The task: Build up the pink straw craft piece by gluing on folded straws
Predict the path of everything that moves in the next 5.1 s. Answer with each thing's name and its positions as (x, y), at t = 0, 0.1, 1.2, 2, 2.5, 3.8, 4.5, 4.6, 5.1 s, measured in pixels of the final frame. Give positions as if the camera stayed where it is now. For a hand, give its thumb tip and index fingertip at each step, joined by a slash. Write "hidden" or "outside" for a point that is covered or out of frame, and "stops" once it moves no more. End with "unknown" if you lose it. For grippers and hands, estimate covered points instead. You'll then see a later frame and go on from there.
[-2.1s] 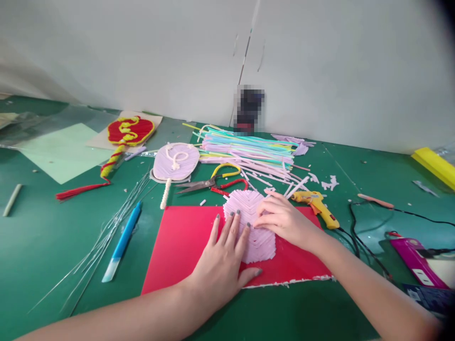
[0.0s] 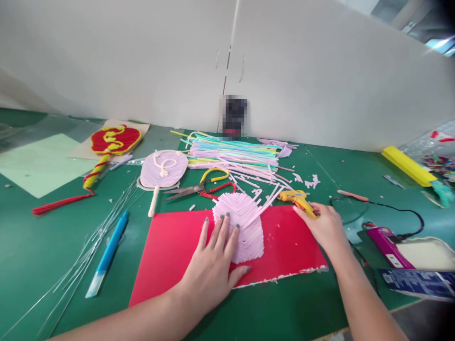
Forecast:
yellow hot glue gun: (299, 199) (299, 200) (295, 199) (281, 205) (281, 204) (280, 208) stops
left hand: (250, 265)/(239, 229) (249, 265)/(238, 229) (248, 266)/(246, 231) (244, 265)/(248, 232) (243, 260)/(244, 230) (240, 257)/(248, 241) (241, 255)/(249, 249) (242, 255)/(249, 249) (246, 258)/(252, 247)
right hand: (298, 208)/(310, 203) (295, 206)/(305, 205) (286, 216)/(301, 201) (278, 221)/(288, 210) (278, 221)/(287, 211) (283, 223)/(288, 213) stops

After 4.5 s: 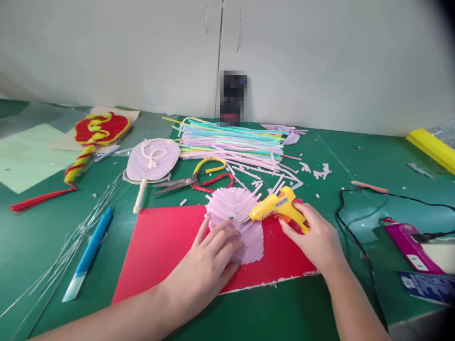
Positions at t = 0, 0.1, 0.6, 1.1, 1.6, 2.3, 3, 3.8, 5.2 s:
yellow hot glue gun: (279, 205) (280, 205) (279, 207) (280, 207) (280, 207) (282, 207) (283, 206) (291, 202) (327, 194)
left hand: (235, 257)/(244, 249) (236, 257)/(244, 250) (239, 261)/(247, 249) (241, 264)/(249, 249) (241, 265)/(249, 250) (212, 231)/(224, 226) (221, 239)/(231, 234) (220, 238)/(229, 238) (219, 238)/(226, 239)
right hand: (283, 220)/(290, 206) (283, 219)/(289, 206) (286, 220)/(290, 208) (286, 221)/(289, 209) (287, 221)/(290, 209) (289, 220)/(291, 208) (291, 220)/(292, 208) (298, 218)/(299, 207) (323, 208)/(333, 199)

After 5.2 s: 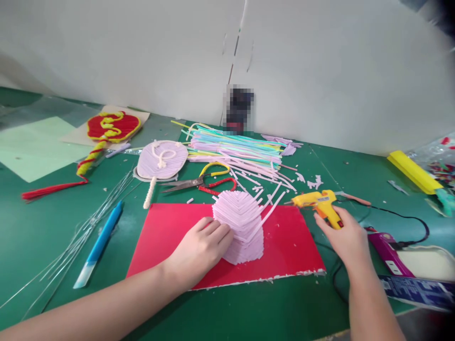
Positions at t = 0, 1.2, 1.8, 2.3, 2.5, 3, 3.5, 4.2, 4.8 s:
folded pink straw: (264, 219) (265, 210) stops
left hand: (225, 235)/(230, 237) (222, 228)/(232, 225) (222, 227)/(229, 226) (225, 233)/(237, 225) (230, 239)/(240, 231) (231, 242)/(241, 230) (235, 243)/(245, 234) stops
right hand: (316, 214)/(325, 207) (274, 196)/(279, 198) (274, 199)/(271, 196) (273, 201)/(272, 200) (273, 203)/(272, 200) (274, 202)/(274, 199) (274, 201)/(274, 200) (272, 201)/(274, 202) (270, 202)/(275, 201)

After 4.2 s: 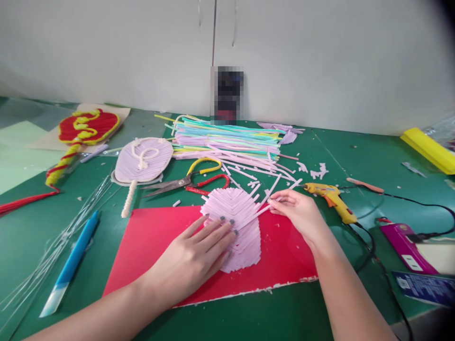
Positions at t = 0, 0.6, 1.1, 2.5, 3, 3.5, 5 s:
right hand: (268, 199)/(272, 199) (266, 199)/(272, 198) (253, 214)/(257, 214) (248, 222)/(258, 217) (250, 221)/(258, 217) (248, 224)/(258, 217) (264, 209)/(259, 208)

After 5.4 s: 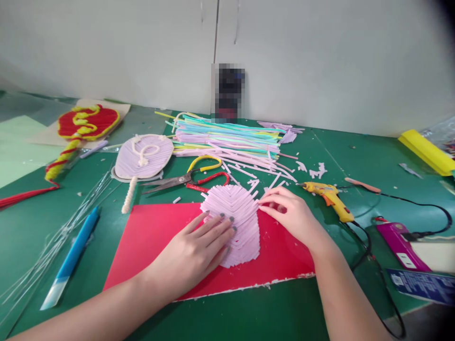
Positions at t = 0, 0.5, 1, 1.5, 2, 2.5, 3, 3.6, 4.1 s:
folded pink straw: (258, 206) (256, 207) (257, 207) (257, 207) (257, 207) (258, 206) (259, 206) (274, 205) (288, 207)
left hand: (227, 247)/(237, 234) (226, 248)/(237, 233) (225, 248)/(238, 233) (226, 248)/(237, 233) (226, 247)/(237, 232) (226, 247)/(237, 233) (225, 246)/(237, 231) (225, 189)/(228, 187) (235, 200)/(238, 193)
right hand: (262, 206)/(259, 207) (251, 212)/(252, 216) (250, 213)/(253, 219) (250, 215)/(252, 221) (257, 208)/(259, 214) (260, 205)/(263, 210) (258, 203)/(257, 208) (279, 185)/(268, 191) (301, 178)/(280, 185)

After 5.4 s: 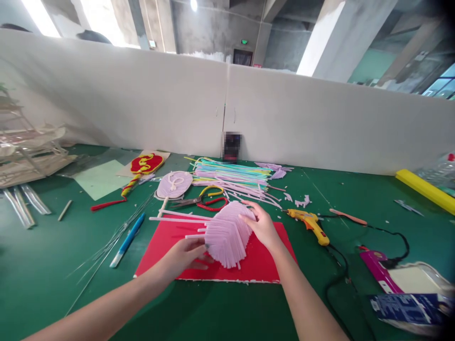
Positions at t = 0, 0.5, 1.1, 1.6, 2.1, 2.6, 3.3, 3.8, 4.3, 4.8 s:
yellow hot glue gun: (309, 222) (309, 222) (305, 217) (310, 218) (294, 198) (295, 202) (281, 201) (275, 203) (267, 206) (266, 209)
left hand: (213, 245)/(214, 245) (205, 269)/(216, 272) (215, 269)/(220, 269) (227, 233)/(230, 231) (228, 239)/(232, 235) (228, 239)/(234, 234) (231, 241)/(236, 235) (235, 241)/(235, 244) (251, 241)/(242, 234) (241, 238)/(239, 243)
right hand: (241, 215)/(241, 201) (240, 213)/(239, 203) (307, 214)/(316, 217) (306, 222)/(316, 227) (281, 207)/(297, 204) (282, 209)/(290, 211) (270, 210)/(278, 214) (266, 212)/(274, 213) (265, 215)/(269, 217) (264, 221)/(269, 218)

